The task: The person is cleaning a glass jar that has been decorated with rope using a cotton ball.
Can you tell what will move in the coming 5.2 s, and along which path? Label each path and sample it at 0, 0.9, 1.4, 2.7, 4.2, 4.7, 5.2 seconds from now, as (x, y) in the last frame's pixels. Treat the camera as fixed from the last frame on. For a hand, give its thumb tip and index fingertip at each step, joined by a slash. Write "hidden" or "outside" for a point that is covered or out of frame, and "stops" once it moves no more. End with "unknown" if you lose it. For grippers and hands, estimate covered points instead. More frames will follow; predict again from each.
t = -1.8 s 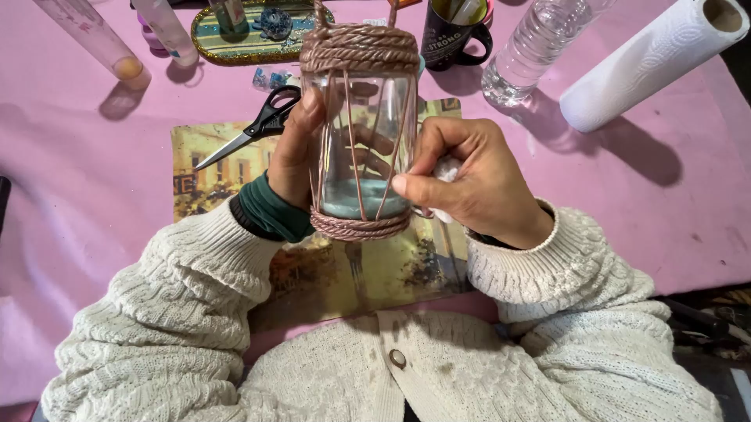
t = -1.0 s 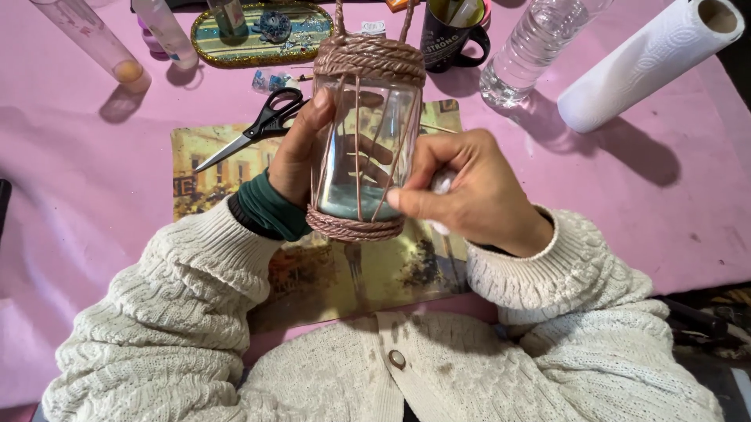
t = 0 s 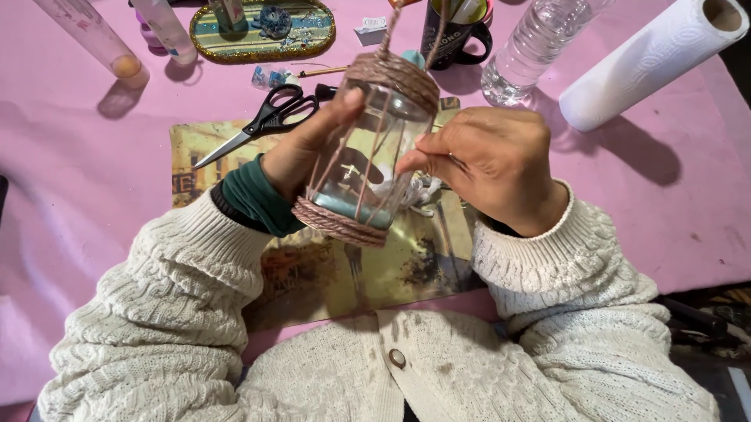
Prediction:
rope-decorated glass jar: (370, 150) (368, 149) (369, 150) (368, 140) (352, 113) stops
white cotton ball: hidden hidden hidden (438, 179) (411, 178) (415, 170) (408, 175)
left hand: (353, 103)/(388, 69) (358, 100)/(387, 84) (360, 103)/(376, 86) (364, 106)/(373, 104) (375, 113)/(327, 58) (374, 112)/(326, 62) (373, 107)/(325, 65)
right hand: (396, 162)/(423, 157) (397, 149)/(445, 168) (383, 162)/(418, 174) (389, 193)/(414, 197) (376, 182)/(389, 177) (380, 166)/(401, 167) (375, 175)/(390, 179)

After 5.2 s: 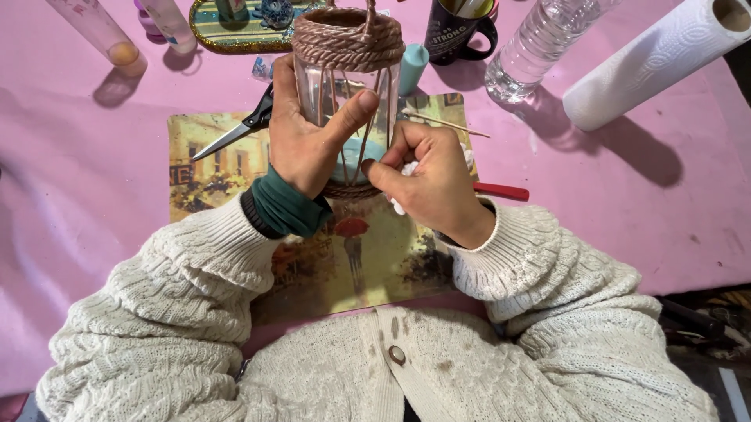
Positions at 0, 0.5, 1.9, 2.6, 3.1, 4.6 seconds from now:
rope-decorated glass jar: (349, 103) (350, 103) (361, 115) (366, 120) (374, 128) (382, 148)
white cotton ball: (408, 172) (408, 173) (414, 171) (426, 160) (466, 131) hidden
left hand: (375, 102)/(326, 57) (374, 103)/(323, 53) (384, 114)/(337, 62) (386, 120)/(343, 65) (392, 130)/(354, 72) (377, 140)/(366, 97)
right hand: (375, 172)/(390, 175) (376, 179)/(387, 175) (380, 177)/(393, 179) (391, 171)/(403, 167) (411, 123)/(439, 132) (415, 105)/(423, 112)

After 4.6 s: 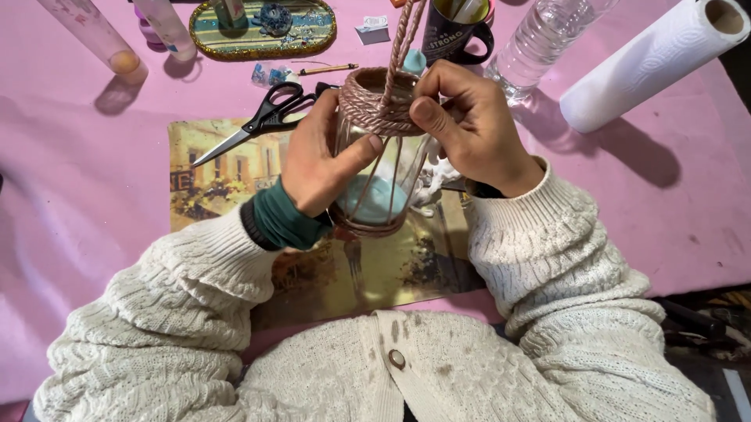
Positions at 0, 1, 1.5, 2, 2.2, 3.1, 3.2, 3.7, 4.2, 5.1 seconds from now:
rope-decorated glass jar: (380, 152) (379, 175) (421, 133) (422, 95) (420, 93) (405, 88) (405, 87) (402, 85) (409, 91) (413, 103)
white cotton ball: hidden hidden (490, 136) (507, 96) (498, 98) (524, 133) (515, 136) (517, 126) (456, 171) hidden
left hand: (375, 144)/(364, 103) (371, 168)/(353, 74) (379, 200)/(377, 97) (386, 203)/(310, 76) (410, 204)/(328, 83) (388, 178)/(319, 96) (388, 178)/(317, 95) (389, 174)/(319, 98) (396, 176)/(337, 97) (397, 174)/(361, 97)
right hand: (412, 109)/(420, 116) (417, 128)/(421, 136) (486, 83)/(483, 98) (549, 23)/(498, 50) (534, 37)/(500, 56) (468, 121)/(507, 137) (462, 123)/(499, 139) (436, 140)/(470, 153) (396, 166)/(428, 174) (438, 104)/(446, 135)

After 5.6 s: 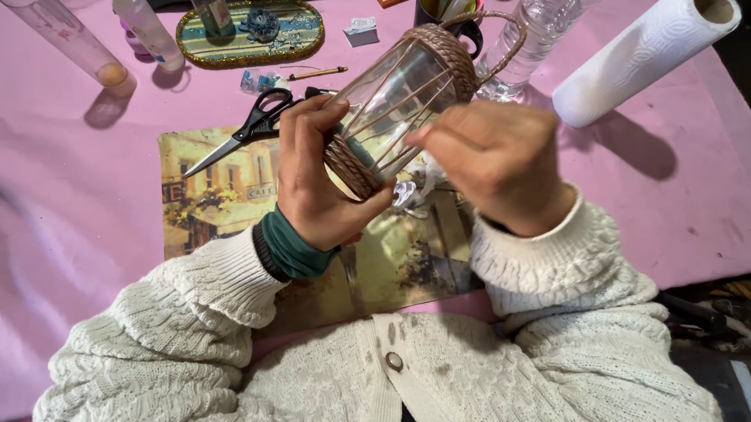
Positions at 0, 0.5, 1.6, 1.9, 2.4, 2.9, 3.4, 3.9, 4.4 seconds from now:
rope-decorated glass jar: (397, 111) (377, 85) (388, 86) (386, 85) (382, 84) (382, 84) (383, 88) (380, 83) (396, 100)
white cotton ball: hidden (491, 70) (491, 124) (445, 174) (417, 196) (413, 199) (454, 142) (506, 96) hidden
left hand: (389, 180)/(343, 105) (374, 156)/(311, 90) (381, 170)/(317, 94) (381, 166)/(321, 105) (378, 162)/(319, 102) (380, 161)/(320, 100) (380, 164)/(315, 95) (374, 160)/(305, 84) (386, 174)/(333, 92)
right hand: (419, 114)/(443, 144) (503, 67)/(478, 56) (435, 120)/(464, 129) (422, 119)/(456, 150) (396, 145)/(426, 178) (392, 150)/(425, 181) (462, 79)/(472, 116) (445, 81)/(467, 69) (434, 103)/(449, 105)

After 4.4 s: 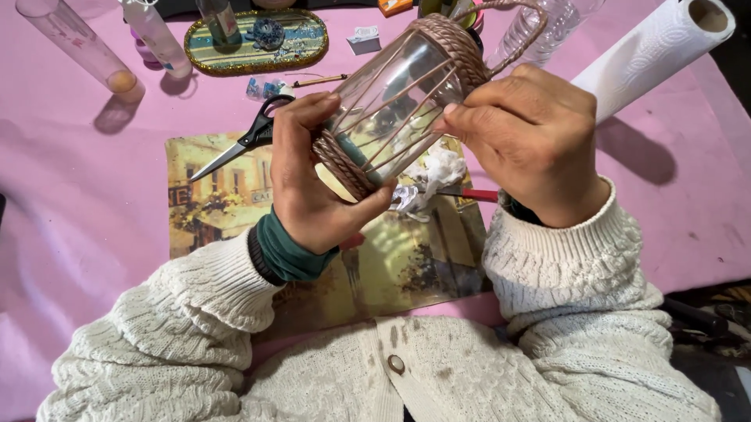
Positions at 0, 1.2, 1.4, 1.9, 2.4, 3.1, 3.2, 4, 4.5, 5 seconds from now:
rope-decorated glass jar: (397, 107) (395, 118) (394, 112) (389, 110) (391, 117) (389, 116) (390, 115) (388, 115) (375, 82) (366, 77)
white cotton ball: hidden hidden hidden hidden hidden hidden hidden hidden (530, 99) (475, 101)
left hand: (387, 179)/(336, 100) (385, 177)/(344, 104) (384, 174)/(339, 101) (380, 173)/(335, 100) (383, 176)/(341, 106) (381, 178)/(338, 105) (381, 175)/(338, 103) (382, 176)/(339, 103) (366, 170)/(303, 104) (357, 157)/(298, 94)
right hand: (434, 110)/(448, 112) (428, 103)/(448, 131) (437, 92)/(456, 121) (442, 86)/(457, 113) (424, 99)/(448, 128) (439, 90)/(456, 118) (429, 93)/(456, 126) (431, 92)/(456, 125) (475, 77)/(487, 68) (424, 94)/(442, 107)

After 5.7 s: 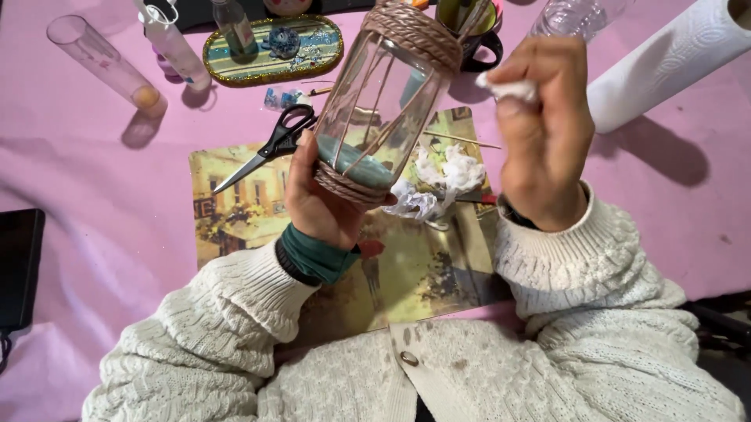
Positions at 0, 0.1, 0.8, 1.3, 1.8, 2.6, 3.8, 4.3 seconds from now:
rope-decorated glass jar: (383, 103) (382, 105) (380, 97) (383, 99) (368, 95) (419, 122) (351, 147) (351, 149)
white cotton ball: (510, 89) (472, 104) (360, 161) (366, 161) (499, 81) hidden (453, 214) hidden
left hand: (303, 139)/(348, 129) (314, 146)/(352, 126) (330, 151)/(325, 136) (330, 156)/(331, 124) (309, 126)/(365, 108) (439, 285)/(452, 200) (339, 157)/(353, 77) (348, 162)/(346, 80)
right hand: (505, 96)/(493, 80) (466, 103)/(499, 104) (368, 177)/(361, 188) (370, 214)/(385, 219) (515, 53)/(502, 56) (461, 122)/(414, 94) (488, 358)/(487, 344) (416, 237)/(420, 198)

